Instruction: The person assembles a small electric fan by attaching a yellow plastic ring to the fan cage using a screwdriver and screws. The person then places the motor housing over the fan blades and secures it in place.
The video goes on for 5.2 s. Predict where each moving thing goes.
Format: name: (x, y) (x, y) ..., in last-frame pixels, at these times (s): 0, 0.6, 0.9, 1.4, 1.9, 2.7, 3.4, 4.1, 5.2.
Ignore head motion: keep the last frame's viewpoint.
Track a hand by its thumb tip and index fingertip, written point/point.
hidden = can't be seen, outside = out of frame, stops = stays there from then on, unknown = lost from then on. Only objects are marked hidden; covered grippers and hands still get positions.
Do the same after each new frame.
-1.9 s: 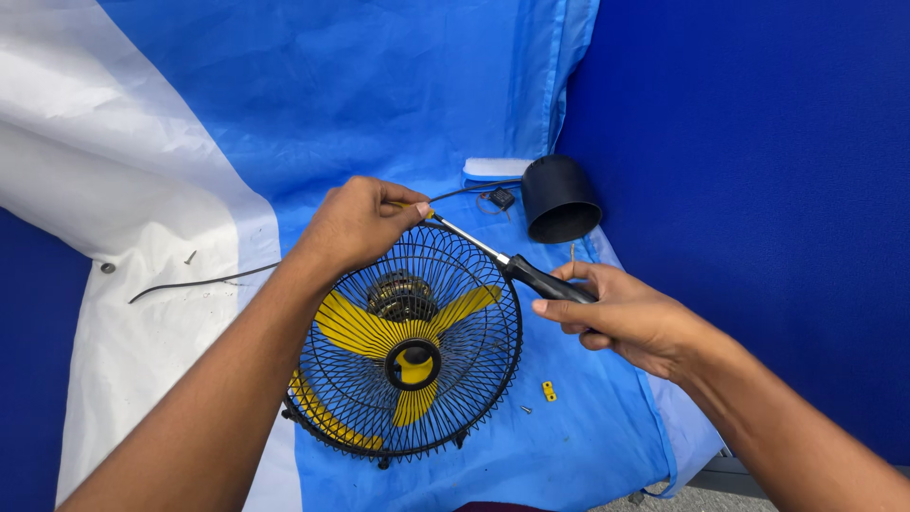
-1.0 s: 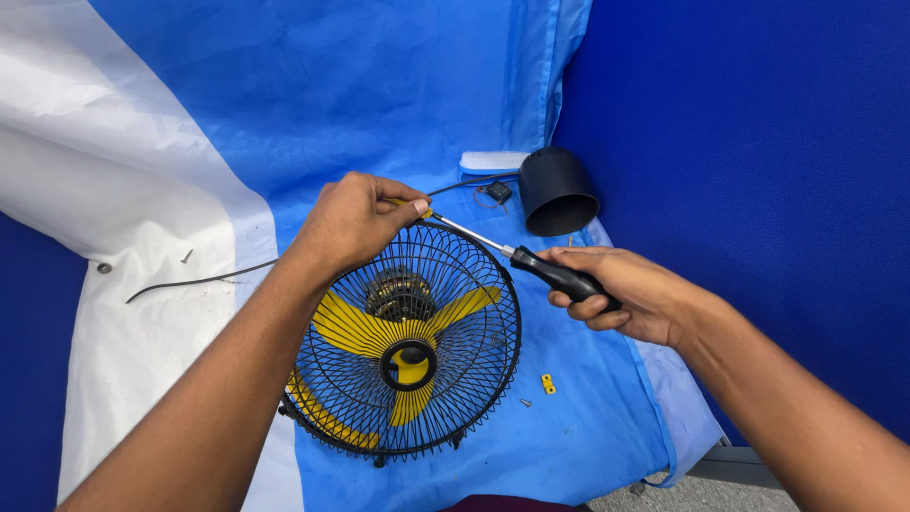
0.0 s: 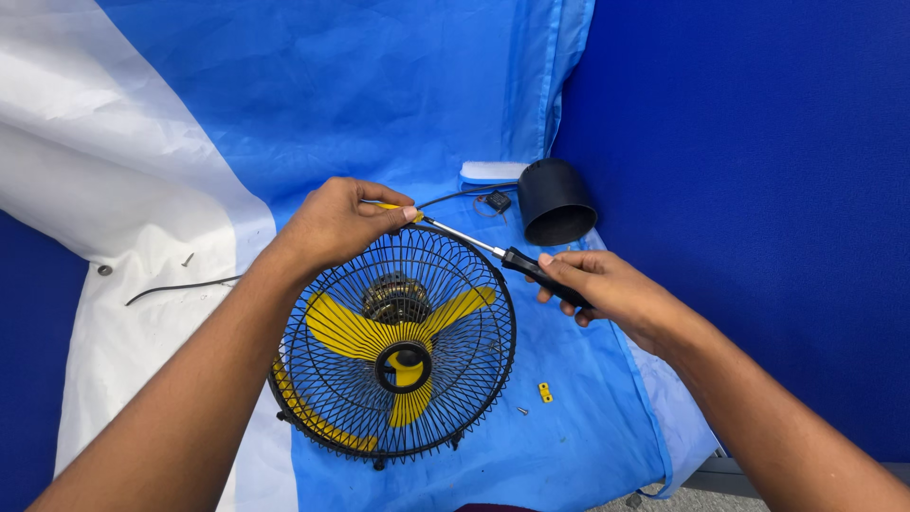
black-handled screwdriver: (512, 259) (518, 262) (514, 262) (554, 254) (483, 177) (444, 169) (447, 163) (565, 259) (539, 390)
yellow plastic ring: (286, 384) (285, 378) (282, 383) (306, 414) (308, 409) (307, 402) (295, 361) (305, 411) (297, 396)
left hand: (410, 219)/(406, 211) (408, 219)/(411, 211) (415, 220)/(416, 211) (414, 217)/(410, 207) (416, 216)/(407, 203) (423, 218)/(415, 199) (426, 232)/(419, 205) (429, 230)/(405, 202) (417, 227)/(395, 202)
right hand: (543, 258)/(539, 289) (549, 258)/(545, 292) (544, 264)/(541, 293) (569, 257)/(559, 289) (461, 206)/(460, 206) (425, 211)/(436, 207) (423, 210)/(426, 206) (543, 267)/(550, 282) (517, 409)/(525, 406)

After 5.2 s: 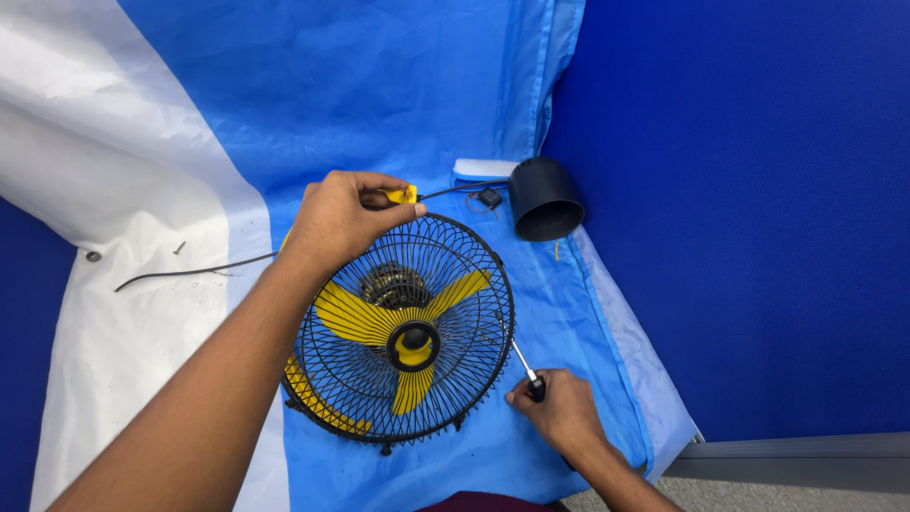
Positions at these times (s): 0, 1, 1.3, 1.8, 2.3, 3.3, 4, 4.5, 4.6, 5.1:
black-handled screwdriver: (535, 383) (482, 154) (462, 140) (448, 134) (471, 140) (457, 176) stops
yellow plastic ring: (296, 375) (293, 339) (292, 325) (291, 334) (295, 348) (292, 372) (285, 378) (273, 353) (275, 351) (259, 330)
small yellow plastic clamp piece: (411, 193) (408, 174) (405, 168) (401, 169) (425, 159) (420, 207) (417, 210) (417, 209) (420, 208) (424, 208)
small silver screw: hidden (429, 166) (411, 157) hidden hidden hidden hidden hidden hidden hidden
left hand: (421, 213)/(399, 189) (405, 164)/(410, 188) (395, 155)/(411, 187) (392, 158)/(409, 188) (391, 151)/(406, 178) (399, 192)/(401, 198) (400, 208)/(402, 199) (388, 214)/(386, 193) (388, 209)/(386, 186) (383, 210)/(401, 207)
right hand: (512, 400)/(520, 398) (438, 173)/(436, 170) (418, 164)/(416, 164) (411, 171)/(409, 162) (433, 178)/(429, 164) (431, 214)/(428, 201) stops

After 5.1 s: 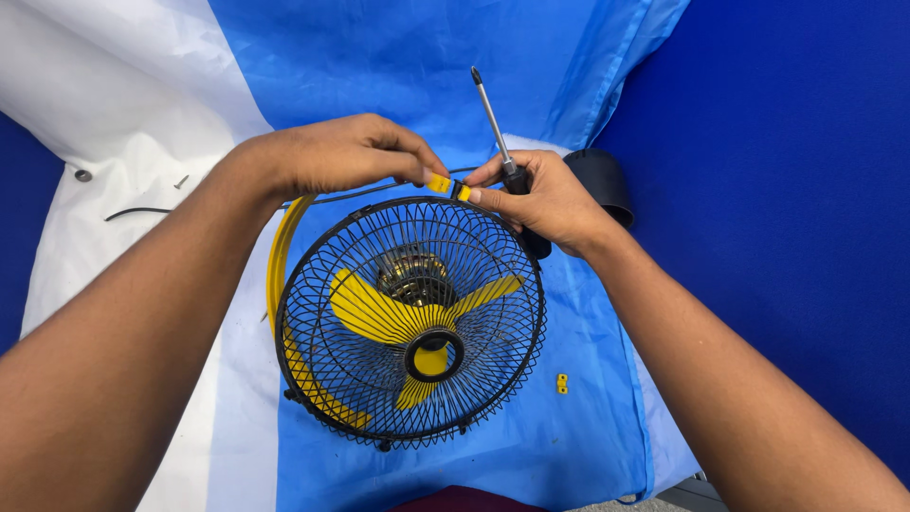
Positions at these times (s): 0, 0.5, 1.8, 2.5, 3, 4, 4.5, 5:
black-handled screwdriver: (510, 169) (500, 171) (497, 167) (493, 165) (490, 165) (484, 164) (487, 151) (487, 150)
black wire-cage fan with yellow blades: (412, 320) (413, 324) (412, 322) (412, 323) (413, 321) (417, 318) (426, 316) (435, 315)
yellow plastic ring: (273, 292) (267, 335) (256, 305) (259, 305) (257, 307) (254, 311) (280, 354) (293, 355)
small yellow plastic clamp piece: (465, 193) (459, 195) (452, 195) (444, 192) (451, 193) (446, 186) (454, 186) (457, 182)
left hand: (425, 188)/(440, 188) (433, 184)/(429, 174) (415, 178)/(432, 176) (417, 174)/(434, 174) (419, 180)/(436, 179) (413, 179)/(427, 179) (428, 175)/(434, 172) (425, 174)/(420, 164)
right hand: (468, 197)/(466, 192) (462, 199)/(456, 189) (457, 198)/(453, 191) (455, 197)/(453, 189) (455, 194)/(449, 184) (448, 192)/(443, 185) (458, 188)/(456, 180) (462, 184)/(449, 175)

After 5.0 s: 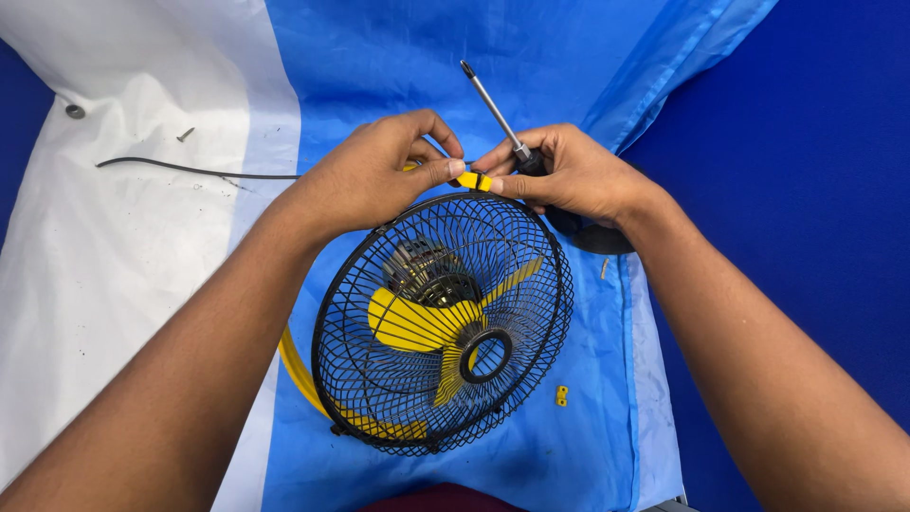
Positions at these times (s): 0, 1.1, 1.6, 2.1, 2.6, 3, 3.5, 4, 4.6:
yellow plastic ring: (287, 348) (284, 344) (287, 345) (280, 346) (273, 321) (278, 309) (276, 320) (281, 312) (278, 312)
left hand: (455, 172)/(449, 159) (456, 174)/(447, 162) (452, 174)/(443, 160) (452, 177)/(462, 171) (452, 193)/(455, 182) (454, 185)/(459, 180) (468, 199)/(456, 186) stops

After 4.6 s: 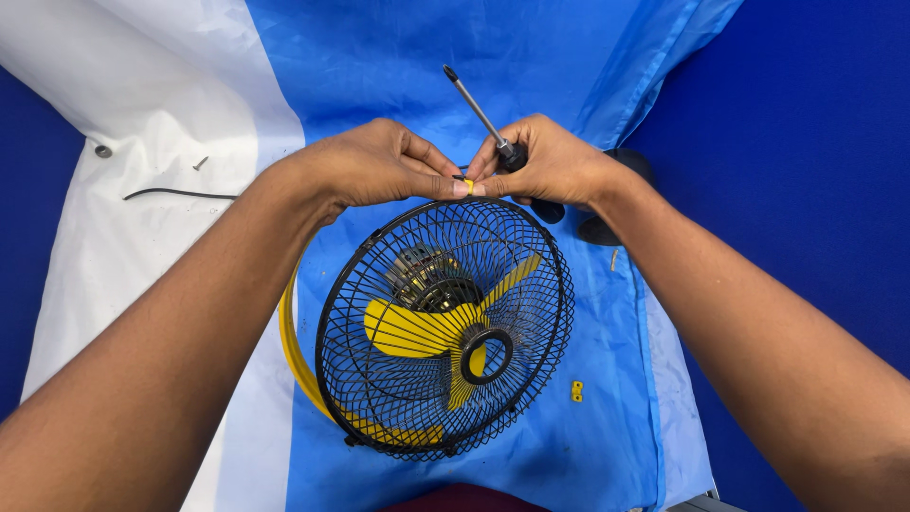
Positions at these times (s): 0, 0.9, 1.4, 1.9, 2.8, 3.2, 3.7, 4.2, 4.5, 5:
black-handled screwdriver: (508, 151) (507, 146) (507, 148) (504, 150) (507, 153) (504, 145) (499, 146) (506, 149) (563, 169) (564, 197)
yellow plastic ring: (286, 321) (287, 316) (287, 317) (286, 324) (290, 310) (288, 310) (289, 312) (292, 311) (294, 310) (297, 300)
right hand: (476, 196)/(473, 181) (472, 195)/(481, 181) (470, 195)/(478, 182) (469, 194)/(478, 182) (473, 200)/(472, 182) (473, 201)/(490, 171) (469, 198)/(490, 169) (473, 198)/(490, 166) (548, 201)/(538, 164) (572, 222)/(564, 182)

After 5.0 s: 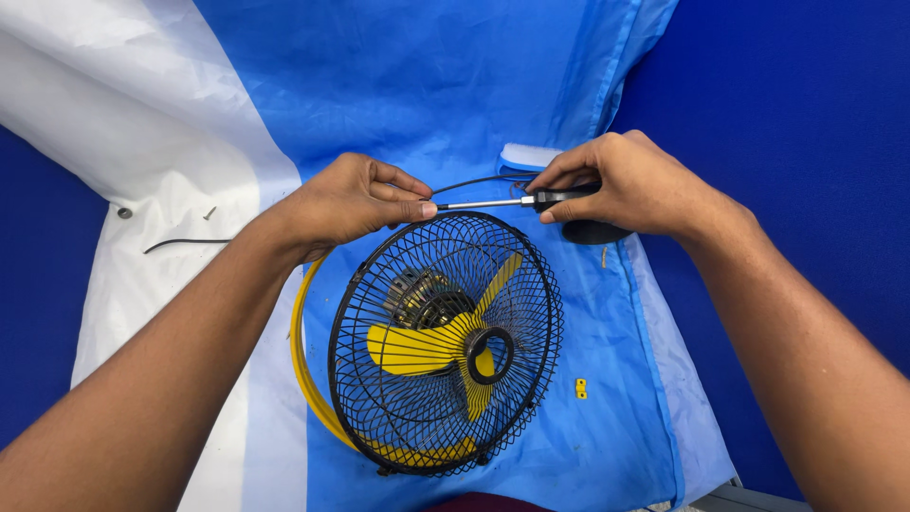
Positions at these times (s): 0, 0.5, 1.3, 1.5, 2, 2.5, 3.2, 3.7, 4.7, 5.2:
right hand: (548, 222)/(536, 184) (549, 223)/(534, 184) (547, 218)/(528, 176) (547, 218)/(528, 177) (544, 219)/(525, 179) (543, 219)/(525, 179) (542, 225)/(534, 180) (553, 186)/(538, 173) (559, 202)/(549, 185) (568, 209)/(556, 184)

